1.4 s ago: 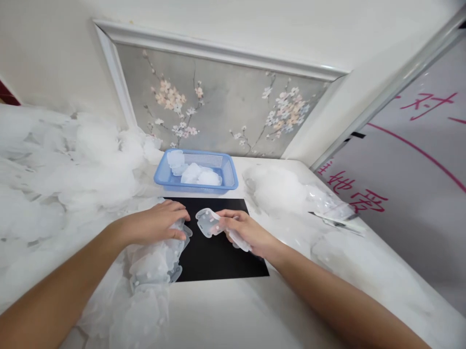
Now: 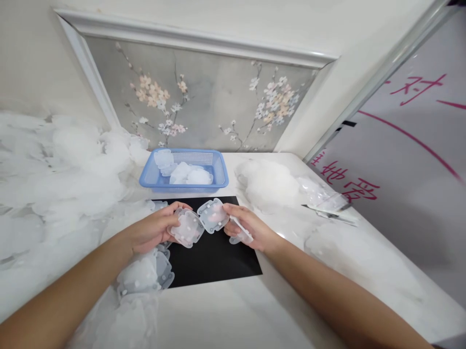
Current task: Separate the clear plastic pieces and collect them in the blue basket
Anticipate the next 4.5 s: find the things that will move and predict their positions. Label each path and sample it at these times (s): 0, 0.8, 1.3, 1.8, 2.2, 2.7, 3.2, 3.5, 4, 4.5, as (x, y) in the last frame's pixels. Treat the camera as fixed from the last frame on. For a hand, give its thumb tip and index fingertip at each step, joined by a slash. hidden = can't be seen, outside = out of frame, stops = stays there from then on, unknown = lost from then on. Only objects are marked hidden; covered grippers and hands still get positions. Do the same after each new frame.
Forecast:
clear plastic piece: (241, 230) (246, 230) (239, 239) (241, 234) (241, 237) (235, 247) (239, 246) (242, 238) (243, 234) (236, 216)
clear plastic piece: (213, 215) (231, 229) (236, 239) hidden hidden hidden hidden hidden hidden hidden
clear plastic piece: (187, 228) (197, 227) (208, 222) (225, 227) (239, 236) (233, 247) hidden hidden hidden hidden
clear plastic piece: hidden (187, 222) (188, 218) (191, 219) (195, 225) (189, 231) (207, 235) (211, 223) (211, 219) (207, 205)
left hand: (187, 222)/(191, 211) (190, 226)/(195, 207) (194, 219)/(195, 200) (179, 234)/(195, 201) (186, 241)/(202, 203) (183, 229)/(192, 197) (134, 320)/(173, 277) (126, 336)/(170, 289) (133, 341)/(147, 316) (149, 325)/(162, 309)
right hand: (224, 204)/(222, 214) (233, 195)/(240, 221) (216, 218)/(215, 215) (229, 219)/(233, 221) (218, 206)/(211, 209) (209, 221)/(204, 215) (222, 222)/(215, 231) (222, 213)/(214, 214) (223, 208)/(215, 210) (213, 186)/(210, 190)

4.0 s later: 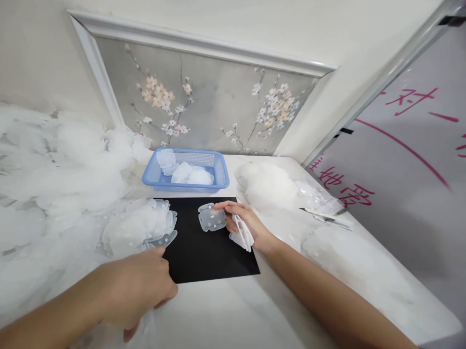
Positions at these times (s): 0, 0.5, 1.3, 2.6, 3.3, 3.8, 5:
clear plastic piece: (242, 233) (237, 214) hidden hidden hidden hidden hidden
clear plastic piece: (212, 217) (209, 204) hidden hidden hidden hidden hidden
clear plastic piece: hidden hidden (193, 236) (219, 212) (219, 215) (228, 219) (243, 229)
clear plastic piece: hidden hidden hidden (195, 211) (196, 211) (198, 214) (215, 213)
clear plastic piece: hidden (146, 318) (170, 259) (182, 242) stops
left hand: (133, 333)/(148, 309) (150, 317)/(163, 301) (197, 218)/(198, 220) (192, 219)/(192, 207) (192, 220)/(194, 209) (196, 219)/(197, 210) (197, 222)/(197, 203)
right hand: (224, 208)/(216, 209) (215, 185)/(212, 189) (194, 238)/(200, 221) (229, 203)/(225, 205) (227, 212)/(228, 212) (237, 218)/(243, 218) (224, 206)/(224, 209)

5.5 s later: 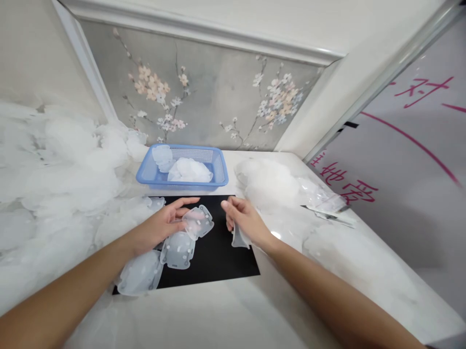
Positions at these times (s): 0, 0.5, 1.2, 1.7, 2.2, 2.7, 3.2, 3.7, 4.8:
clear plastic piece: (240, 237) (247, 238) (248, 229) (238, 245) (248, 238) (246, 237) (233, 239) (234, 238) (232, 228)
clear plastic piece: (198, 222) (211, 216) (235, 227) (236, 245) hidden hidden hidden hidden hidden
clear plastic piece: (178, 250) (180, 253) (188, 221) (200, 223) (210, 216) (222, 228) (225, 238) hidden hidden
clear plastic piece: hidden hidden hidden (189, 210) (185, 211) (187, 213) (192, 219) (225, 231) (226, 223)
left hand: (196, 223)/(199, 201) (187, 247)/(201, 203) (193, 212)/(191, 215) (191, 209)/(201, 207) (186, 205)/(197, 202) (187, 206)/(198, 204) (182, 193)/(205, 207) (176, 245)/(188, 234) (195, 220)/(190, 217)
right hand: (221, 201)/(231, 215) (218, 208)/(224, 212) (237, 209)/(242, 216) (210, 218)/(213, 217) (221, 212)/(216, 207) (224, 208)/(226, 213) (215, 210)/(217, 214) (218, 223)/(213, 229) (224, 202)/(231, 210)

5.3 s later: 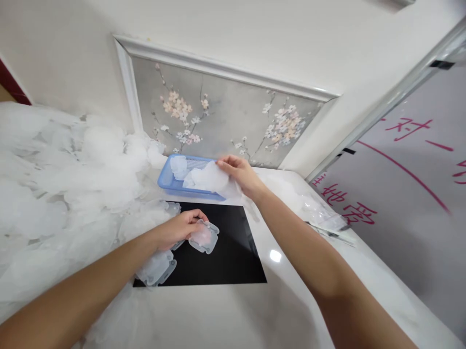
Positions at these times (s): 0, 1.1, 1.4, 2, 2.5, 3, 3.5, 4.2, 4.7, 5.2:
clear plastic piece: (204, 237) (218, 227) (220, 225) (227, 214) (218, 218) (225, 213) (227, 220) (234, 232) (249, 237) (248, 234)
clear plastic piece: hidden hidden hidden (195, 240) (195, 246) (193, 241) (205, 228) (208, 221) (212, 225) (224, 222)
stack of clear plastic pieces: hidden hidden hidden hidden hidden hidden (186, 242) (186, 235) (190, 238) (203, 237)
left hand: (209, 229)/(207, 225) (180, 234)/(196, 225) (174, 236)/(182, 237) (211, 222)/(209, 217) (218, 230)/(216, 234) (215, 215)/(209, 233) (215, 220)/(210, 214) (206, 212)/(209, 207) (214, 212)/(214, 212) (200, 235)/(211, 216)
right hand: (215, 163)/(217, 166) (227, 222)/(220, 220) (230, 220)/(224, 216) (237, 208)/(233, 208) (229, 214)/(227, 214) (237, 209)/(235, 209) (239, 212)/(233, 216) (230, 227)/(228, 217) (229, 211)/(223, 218) (232, 216)/(229, 212)

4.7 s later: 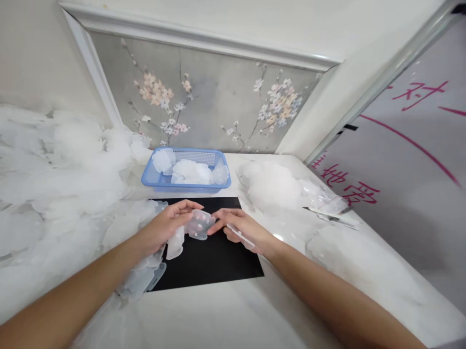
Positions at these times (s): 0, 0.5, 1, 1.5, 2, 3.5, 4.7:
clear plastic piece: (240, 236) (241, 231) (247, 233) (232, 251) (240, 237) (235, 251) (243, 243)
clear plastic piece: (200, 225) (214, 219) (245, 231) hidden hidden hidden hidden
stack of clear plastic pieces: (175, 242) (191, 238) (193, 233) (196, 228) (186, 210) (195, 216) (197, 220)
clear plastic piece: hidden hidden hidden (198, 236) (215, 218) (233, 249) hidden
left hand: (201, 211)/(202, 210) (186, 238)/(200, 214) unknown
right hand: (217, 209)/(213, 216) (222, 212)/(220, 208) (227, 206)/(228, 213) (204, 230)/(209, 219) (221, 213)/(219, 218) (207, 223)/(212, 223) (216, 215)/(218, 215)

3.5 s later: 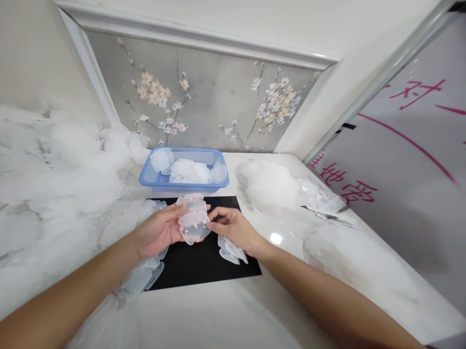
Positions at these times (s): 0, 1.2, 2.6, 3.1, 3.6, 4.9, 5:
clear plastic piece: (232, 250) (241, 242) (222, 213) hidden hidden hidden hidden
bunch of clear plastic pieces: hidden hidden (144, 260) (118, 288) (163, 260) (190, 233) (190, 233)
clear plastic piece: hidden hidden hidden hidden hidden (182, 193) (190, 199)
left hand: (190, 206)/(201, 199) (183, 193)/(206, 204) unknown
right hand: (205, 222)/(210, 223) (214, 214)/(216, 214) (195, 189)/(205, 189) (162, 196)/(164, 195) (173, 247)/(170, 232) (231, 197)/(232, 199) (231, 198)/(233, 200)

